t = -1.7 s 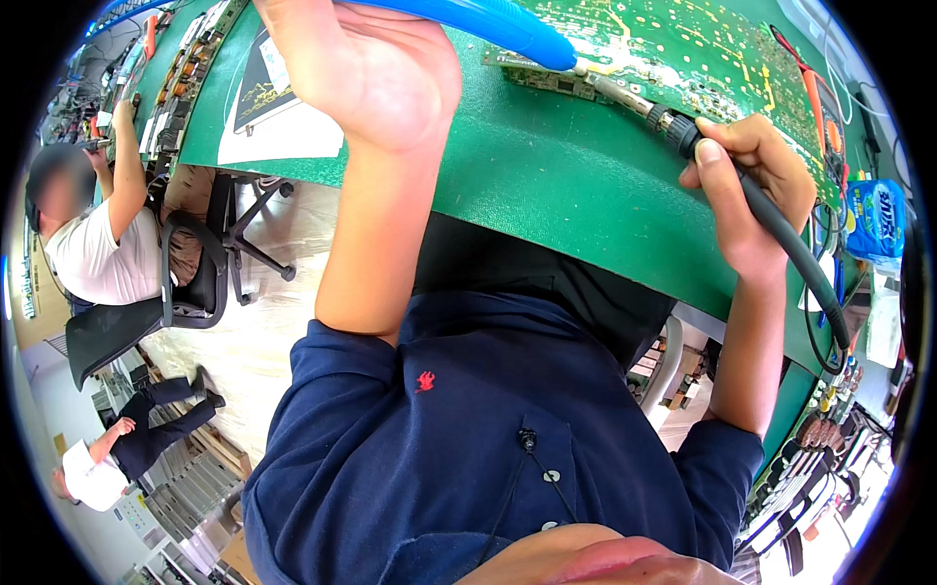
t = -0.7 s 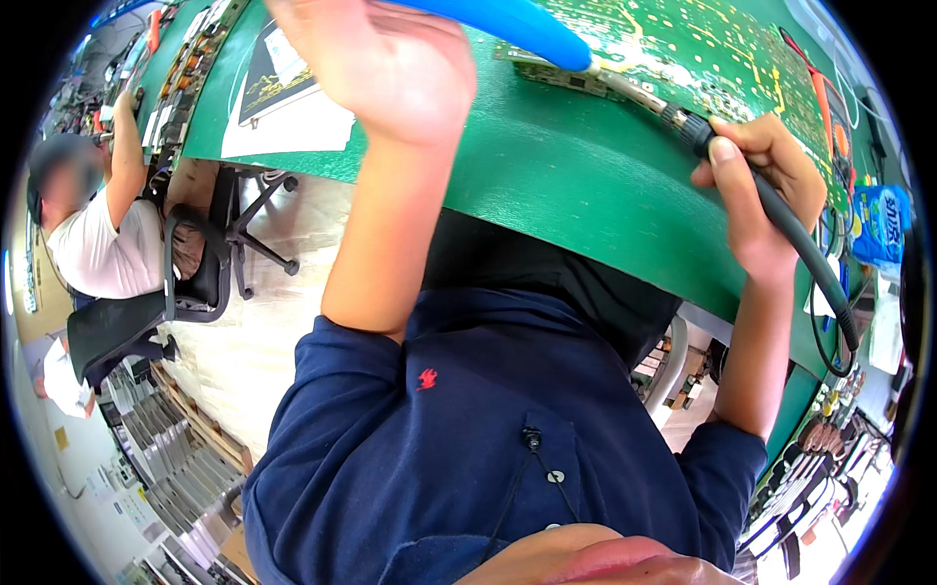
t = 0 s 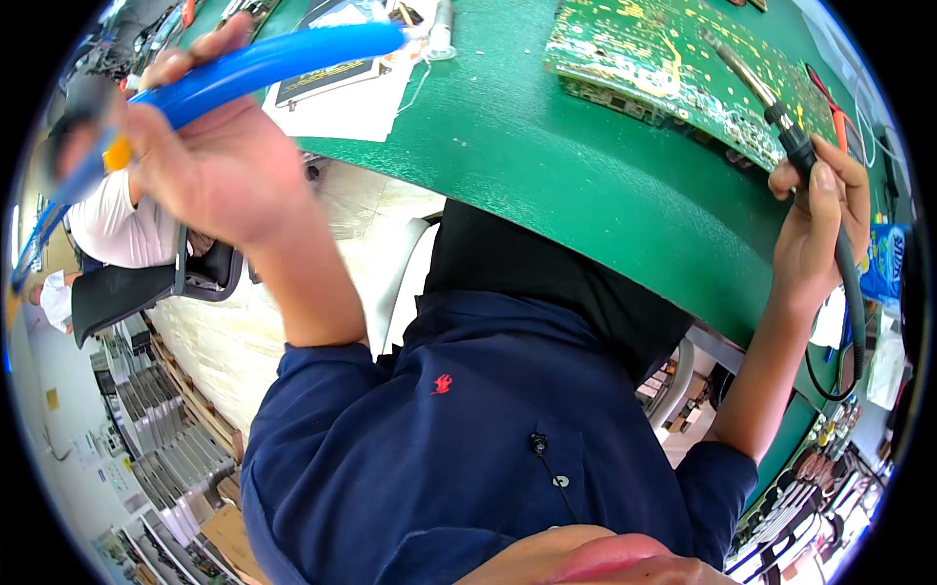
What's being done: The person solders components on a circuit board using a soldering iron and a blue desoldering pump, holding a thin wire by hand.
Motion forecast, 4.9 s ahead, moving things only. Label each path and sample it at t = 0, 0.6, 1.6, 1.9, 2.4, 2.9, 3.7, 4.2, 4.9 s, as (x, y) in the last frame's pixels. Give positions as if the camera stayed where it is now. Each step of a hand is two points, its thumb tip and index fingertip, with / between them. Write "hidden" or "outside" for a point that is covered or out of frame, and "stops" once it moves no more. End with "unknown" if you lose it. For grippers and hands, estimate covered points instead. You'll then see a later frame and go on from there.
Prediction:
soldering iron with black handle: (795, 143) (808, 129) (818, 164) (822, 171) (821, 157) (823, 170) (808, 147) (790, 129) (740, 166)
blue desoldering pump: (168, 105) (364, 53) (416, 56) (416, 47) (397, 57) (389, 66) (393, 64) (523, 173) (549, 163)
left hand: (127, 127)/(154, 62) (390, 67)/(373, 18) (413, 77)/(422, 25) (415, 65)/(421, 12) (392, 77)/(402, 15) (389, 75)/(394, 37) (393, 81)/(405, 32) (535, 180)/(580, 129) (640, 227)/(635, 216)
right hand: (821, 163)/(808, 131) (847, 175)/(824, 127) (880, 263)/(830, 147) (887, 274)/(832, 155) (885, 271)/(833, 142) (880, 266)/(834, 154) (871, 251)/(823, 142) (900, 294)/(811, 128) (857, 354)/(757, 177)

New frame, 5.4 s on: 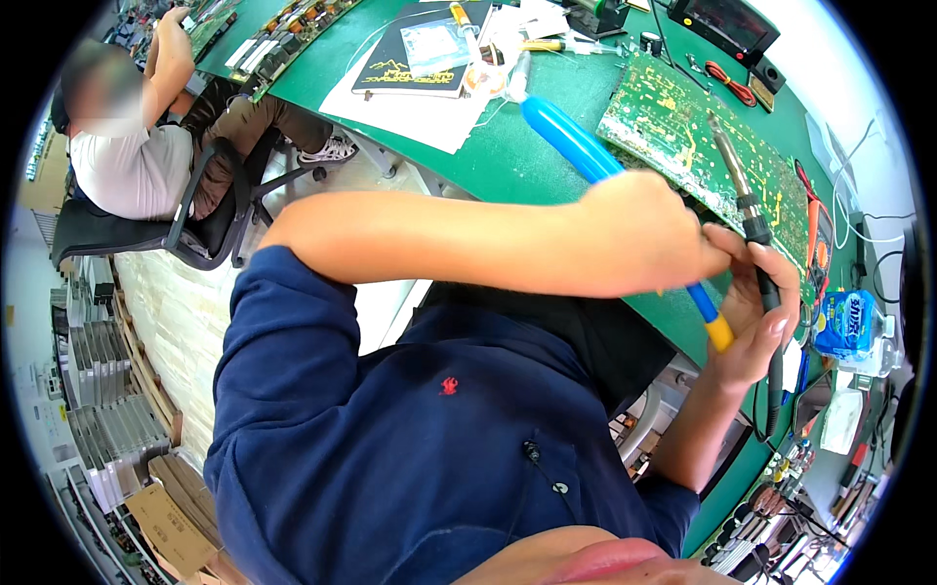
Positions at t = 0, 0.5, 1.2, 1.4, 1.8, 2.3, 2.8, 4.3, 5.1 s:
soldering iron with black handle: (756, 228) (834, 208) (779, 185) (775, 184) (772, 188) (765, 188) (764, 187) (737, 243) (736, 240)
blue desoldering pump: (622, 187) (560, 57) (418, 19) (435, 21) (442, 14) stops
thin solder wire: (490, 114) (490, 114) (490, 114) (490, 114) (490, 114) (490, 114) (490, 114) (613, 168) (615, 166)
left hand: (662, 263)/(671, 245) (590, 78)/(572, 47) (454, 0)/(416, 27) (440, 8)/(407, 19) (499, 135)/(494, 117) (499, 153)/(504, 126) (541, 66)/(527, 51) (599, 132)/(614, 122) (600, 131)/(615, 120)
right hand: (795, 317)/(760, 234) (846, 253)/(835, 215) (818, 213)/(780, 177) (812, 211)/(773, 176) (809, 212)/(772, 179) (805, 214)/(768, 182) (802, 212)/(765, 181) (763, 252)/(753, 235) (760, 243)/(751, 232)

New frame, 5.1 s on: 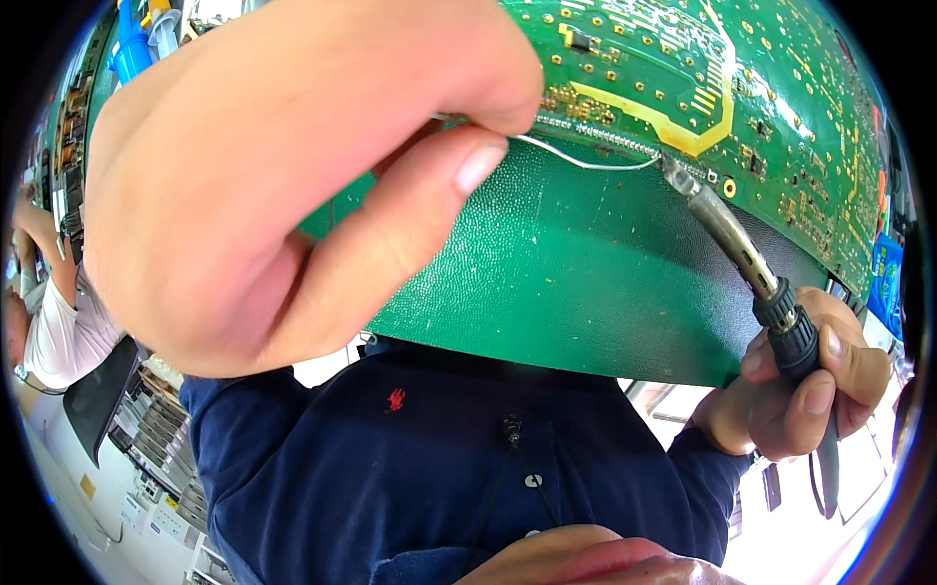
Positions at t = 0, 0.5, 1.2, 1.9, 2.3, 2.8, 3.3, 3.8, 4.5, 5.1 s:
thin solder wire: (521, 139) (522, 133) (521, 128) (523, 124) (526, 123) (524, 114) (535, 117) (543, 107) (408, 173) (295, 250)
left hand: (423, 131)/(453, 82) (425, 124)/(454, 76) (414, 121)/(448, 69) (425, 124)/(452, 75) (437, 118)/(465, 71) (429, 114)/(457, 65) (439, 113)/(478, 66) (440, 99)/(469, 52) unknown
right hand: (825, 399)/(826, 337) (824, 404)/(826, 337) (813, 409)/(816, 348) (810, 416)/(817, 353) (811, 410)/(817, 352) (811, 416)/(823, 351) (801, 423)/(835, 337) (805, 428)/(840, 335) (803, 423)/(839, 337) (805, 393)/(833, 331)

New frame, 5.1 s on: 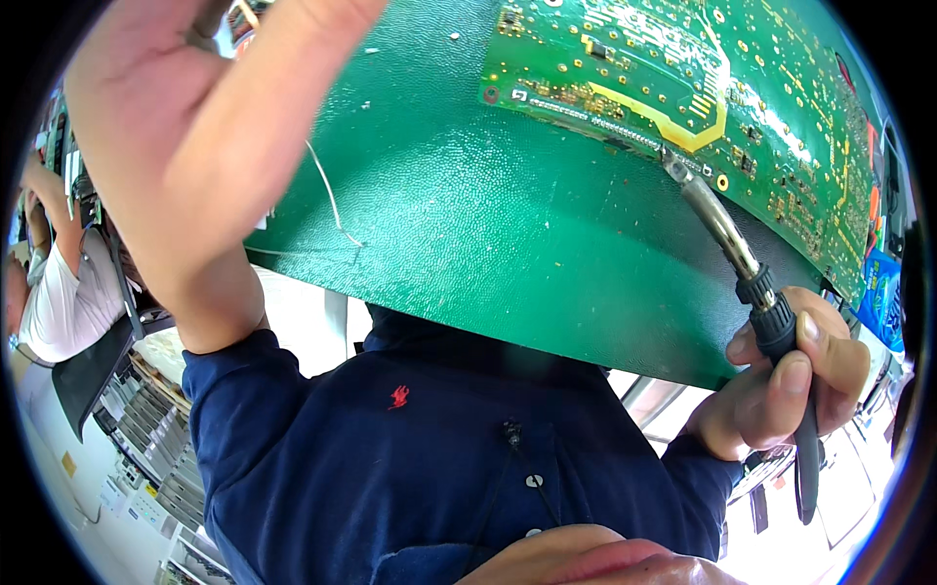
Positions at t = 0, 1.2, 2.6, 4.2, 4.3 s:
soldering iron with black handle: (773, 322) (772, 292) (772, 298) (768, 320) (768, 321)
blue desoldering pump: outside outside hidden (79, 200) (69, 203)
left hand: outside (317, 207)/(310, 180) unknown
right hand: (795, 370)/(818, 313) (800, 319)/(799, 298) (801, 320)/(799, 306) (800, 361)/(800, 325) (799, 359)/(799, 322)

